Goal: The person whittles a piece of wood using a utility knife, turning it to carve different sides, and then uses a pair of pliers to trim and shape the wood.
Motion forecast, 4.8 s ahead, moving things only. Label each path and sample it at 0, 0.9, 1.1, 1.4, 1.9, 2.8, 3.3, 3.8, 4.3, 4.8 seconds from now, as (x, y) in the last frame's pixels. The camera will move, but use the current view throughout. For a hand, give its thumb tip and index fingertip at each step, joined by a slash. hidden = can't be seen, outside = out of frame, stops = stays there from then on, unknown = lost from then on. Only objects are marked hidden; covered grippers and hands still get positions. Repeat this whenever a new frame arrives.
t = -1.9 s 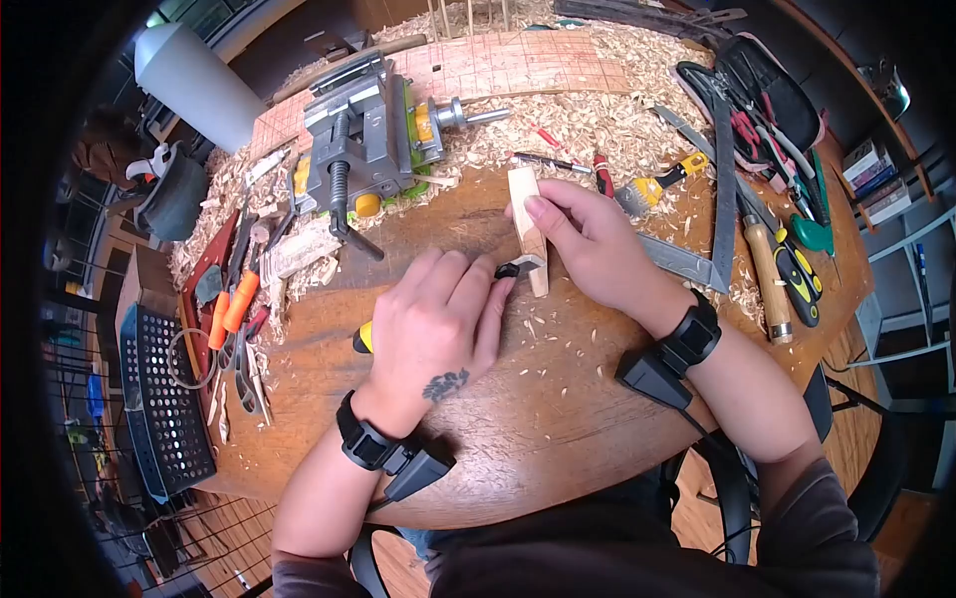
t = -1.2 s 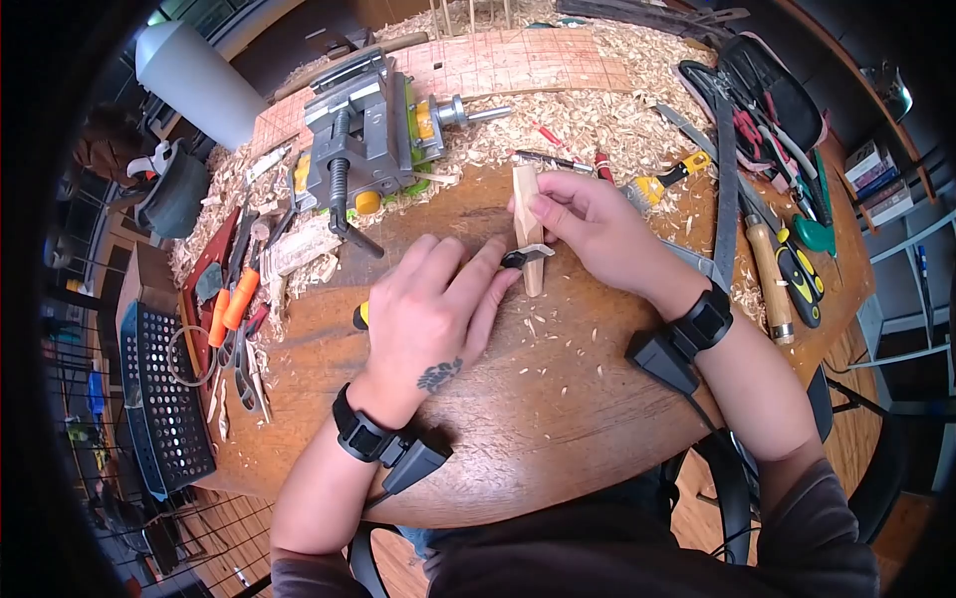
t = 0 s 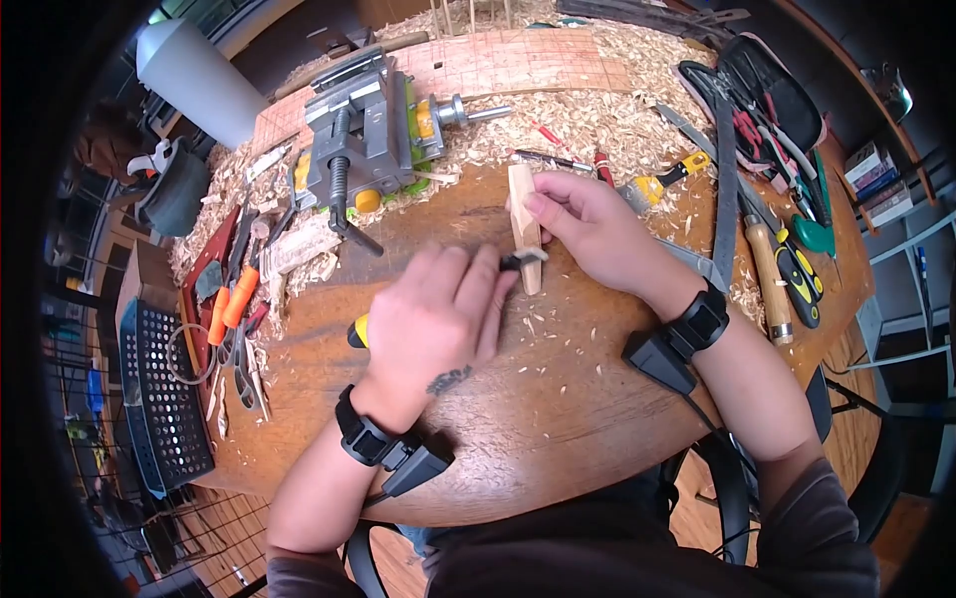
yellow and black utility knife: (448, 295) (447, 304) (448, 327) (448, 299) (449, 325) (451, 336) (455, 309) (452, 318) (453, 316) (451, 306)
left hand: (505, 285)/(496, 264) (495, 284)/(490, 260) (501, 312)/(502, 288) (497, 282)/(492, 257) (504, 311)/(501, 288) (499, 318)/(496, 296) (502, 289)/(495, 264) (504, 300)/(498, 280) (503, 298)/(497, 278) (498, 286)/(490, 259)

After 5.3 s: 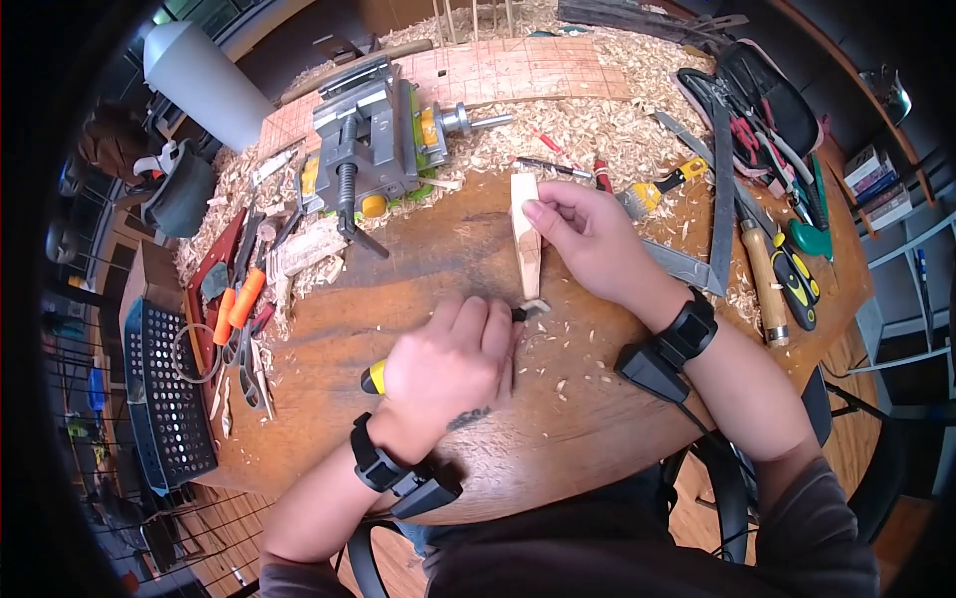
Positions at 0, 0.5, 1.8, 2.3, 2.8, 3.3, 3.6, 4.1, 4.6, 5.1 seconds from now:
yellow and black utility knife: (454, 342) (456, 305) (455, 297) (459, 315) (450, 337) (451, 305) (459, 306) (449, 330) (427, 310) (396, 300)
small tapered piece of wood: (526, 235) (527, 235) (528, 234) (527, 235) (531, 234) (527, 233) (527, 234) (530, 233) (503, 231) (569, 163)
left hand: (505, 325)/(498, 308) (504, 288)/(496, 264) (504, 286)/(496, 269) (502, 300)/(498, 274) (495, 322)/(490, 299) (499, 292)/(491, 282) (509, 290)/(500, 273) (495, 324)/(482, 318) (437, 282)/(426, 285) (408, 271)/(400, 286)
right hand: (522, 213)/(520, 212) (520, 212)/(522, 216) (525, 206)/(533, 219) (524, 215)/(522, 214) (525, 206)/(530, 213) (525, 212)/(524, 212) (523, 212)/(526, 215) (526, 204)/(529, 213) (523, 211)/(509, 197) (585, 156)/(580, 127)

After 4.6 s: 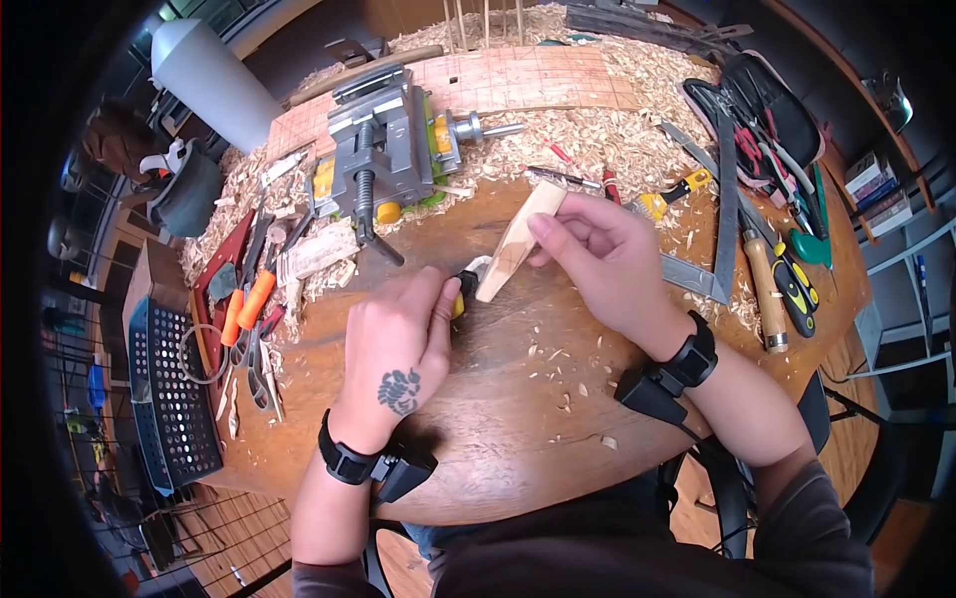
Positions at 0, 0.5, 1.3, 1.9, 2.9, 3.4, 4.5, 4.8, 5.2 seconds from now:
yellow and black utility knife: (442, 315) (411, 306) (409, 302) (418, 300) (433, 329) (442, 314) (417, 320) stops
small tapered piece of wood: (518, 241) (586, 179) (718, 332) (533, 230) (562, 221) (547, 225) (542, 248) (539, 243) (535, 234)
left hand: (453, 289)/(441, 292) (424, 278)/(415, 292) (419, 273)/(413, 277) (421, 306)/(426, 274) (437, 336)/(443, 287) (439, 342)/(453, 291) (426, 334)/(430, 315) (421, 340)/(432, 314) (424, 397)/(435, 397)
right hand: (538, 222)/(524, 208) (603, 174)/(597, 144) (726, 334)/(729, 311) (532, 197)/(519, 199) (558, 213)/(550, 201) (539, 213)/(530, 209) (540, 238)/(535, 241) (534, 240)/(534, 235) (530, 233)/(535, 230)

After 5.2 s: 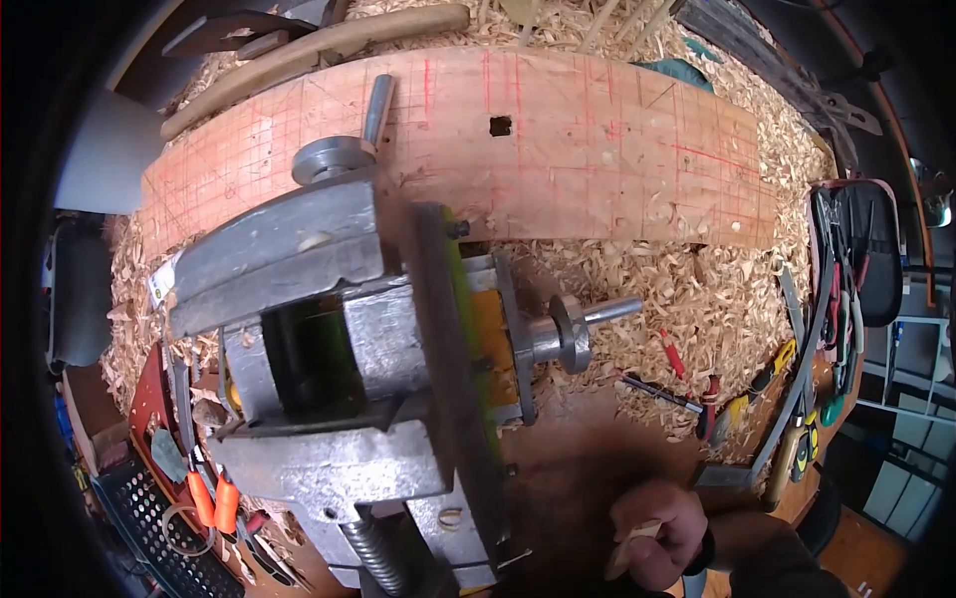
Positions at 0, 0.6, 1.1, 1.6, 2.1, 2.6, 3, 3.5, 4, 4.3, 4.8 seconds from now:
yellow and black utility knife: (469, 574) (468, 563) (471, 569) (472, 569) (477, 562) (478, 559) (479, 554) (479, 558) (481, 568) (481, 582) (485, 587)
small tapered piece of wood: (630, 549) (619, 545) (599, 536) (585, 520) (584, 487) (586, 493) (580, 504) (581, 522) stops
left hand: (469, 592)/(478, 589) (474, 571)/(478, 564) (484, 573)/(491, 565) (494, 572)/(499, 559) (500, 567)/(499, 553) (500, 564)/(500, 549) (497, 562)/(497, 544) (497, 565)/(496, 547) (499, 574)/(499, 560) (493, 592)/(488, 574) (514, 581)/(513, 576)
right hand: (624, 545)/(625, 519) (609, 519)/(613, 517) (593, 511)/(596, 513) (592, 503)/(592, 496) (588, 470)/(587, 459) (594, 473)/(588, 463) (576, 481)/(581, 474) (567, 511)/(583, 498) (570, 516)/(575, 512) (581, 515)/(577, 511) (573, 516)/(559, 496)

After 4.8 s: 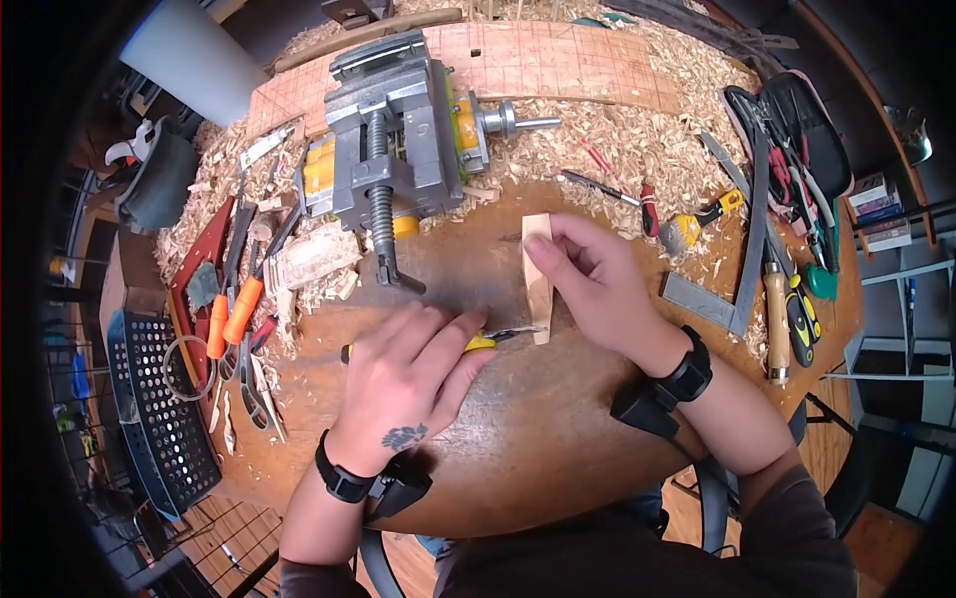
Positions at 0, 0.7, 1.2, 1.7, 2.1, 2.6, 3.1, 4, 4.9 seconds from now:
yellow and black utility knife: (448, 344) (458, 347) (460, 347) (461, 343) (460, 354) (465, 355) (469, 348) (469, 349) (471, 364)
left hand: (480, 351)/(474, 321) (501, 353)/(510, 316) (499, 352)/(516, 313) (495, 344)/(512, 304) (495, 354)/(517, 318) (502, 362)/(520, 328) (500, 347)/(515, 311) (501, 348)/(517, 310) (495, 369)/(512, 329)
right hand: (525, 245)/(518, 250) (522, 244)/(517, 248) (525, 245)/(521, 247) (527, 246)/(523, 247) (526, 246)/(522, 244) (524, 244)/(525, 254) (526, 243)/(528, 256) (522, 245)/(531, 261) (526, 244)/(537, 261)

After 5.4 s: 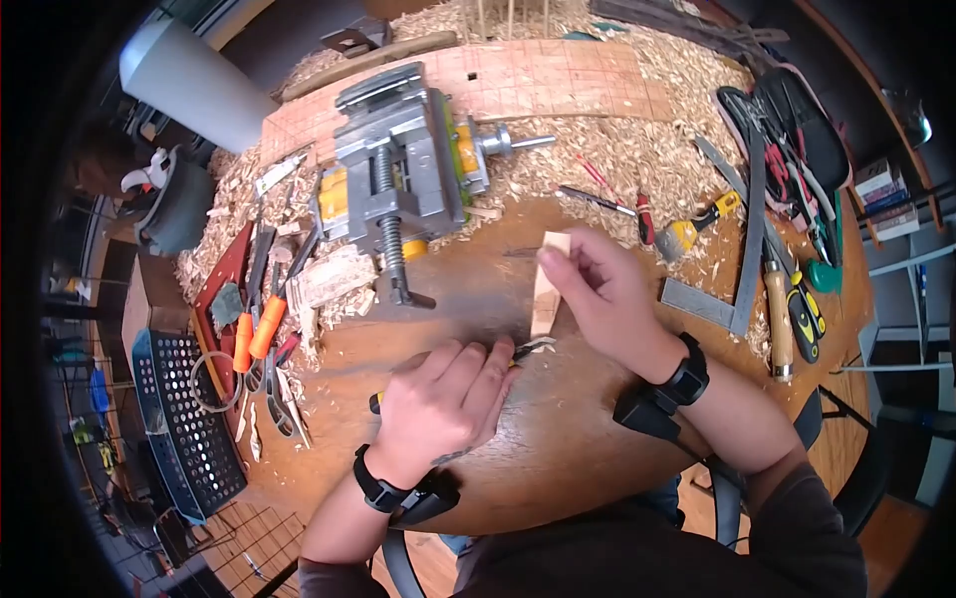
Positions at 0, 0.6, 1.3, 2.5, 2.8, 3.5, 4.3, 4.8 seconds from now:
yellow and black utility knife: (463, 372) (434, 369) (436, 357) (472, 403) (474, 405) (477, 408) (482, 397) (485, 407)
small tapered piece of wood: (548, 284) (548, 256) (579, 387) (570, 403) (570, 409) (583, 404) stops
left hand: (500, 370)/(505, 339) (471, 366)/(458, 346) (446, 376)/(458, 324) (487, 414)/(492, 388) (487, 402)/(484, 395) (497, 414)/(493, 403) (504, 396)/(497, 386) (501, 404)/(497, 397)
right hand: (534, 256)/(544, 269) (566, 245)/(582, 243) (604, 472)/(566, 379) (552, 425)/(545, 393) (553, 430)/(547, 400) (566, 415)/(563, 401) stops

